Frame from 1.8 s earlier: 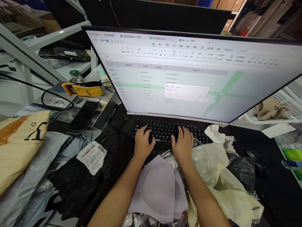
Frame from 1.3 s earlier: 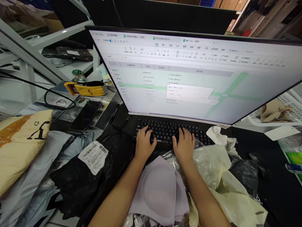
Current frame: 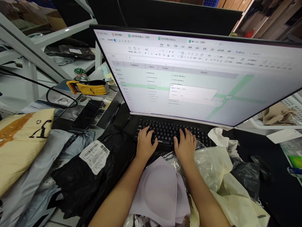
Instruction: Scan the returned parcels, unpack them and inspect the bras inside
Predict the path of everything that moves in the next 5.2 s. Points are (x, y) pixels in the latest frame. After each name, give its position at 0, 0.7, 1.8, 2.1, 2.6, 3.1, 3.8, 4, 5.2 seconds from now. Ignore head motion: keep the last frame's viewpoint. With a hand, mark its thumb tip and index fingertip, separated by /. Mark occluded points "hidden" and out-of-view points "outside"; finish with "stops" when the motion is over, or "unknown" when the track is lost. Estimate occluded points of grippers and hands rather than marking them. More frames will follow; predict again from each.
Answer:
left hand: (155, 137)/(155, 131) (155, 138)/(154, 131) (155, 138)/(155, 131) (155, 138)/(154, 131) (152, 137)/(154, 132) (150, 138)/(153, 132) (149, 137)/(151, 132) (145, 137)/(145, 128) (146, 137)/(147, 130)

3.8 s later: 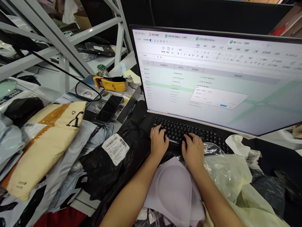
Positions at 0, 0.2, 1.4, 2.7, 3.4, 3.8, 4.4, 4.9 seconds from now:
left hand: (164, 136)/(166, 131) (161, 135)/(161, 126) (161, 135)/(162, 129) (163, 134)/(164, 130) (164, 135)/(165, 130) (164, 135)/(165, 130) (163, 134)/(163, 130) (162, 133)/(162, 129)
right hand: (184, 141)/(185, 135) (184, 141)/(183, 137) (186, 140)/(187, 133) (194, 140)/(199, 133) (193, 138)/(197, 132) stops

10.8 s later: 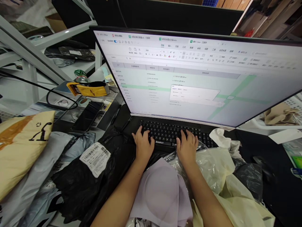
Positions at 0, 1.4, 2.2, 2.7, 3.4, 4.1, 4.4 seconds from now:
left hand: (150, 137)/(150, 132) (158, 141)/(151, 127) (155, 139)/(155, 133) (154, 139)/(155, 133) (155, 140)/(155, 133) (159, 139)/(151, 125) (159, 139)/(153, 127)
right hand: (178, 138)/(182, 131) (178, 138)/(182, 131) (168, 146)/(166, 138) (162, 142)/(163, 134) (163, 139)/(163, 133) (165, 139)/(165, 132) (170, 142)/(170, 132)

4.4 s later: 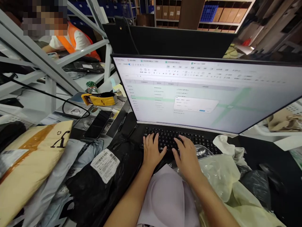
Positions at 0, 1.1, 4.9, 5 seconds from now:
right hand: (175, 149)/(175, 139) (270, 181)/(271, 168) (268, 182)/(268, 169) (268, 181)/(268, 169)

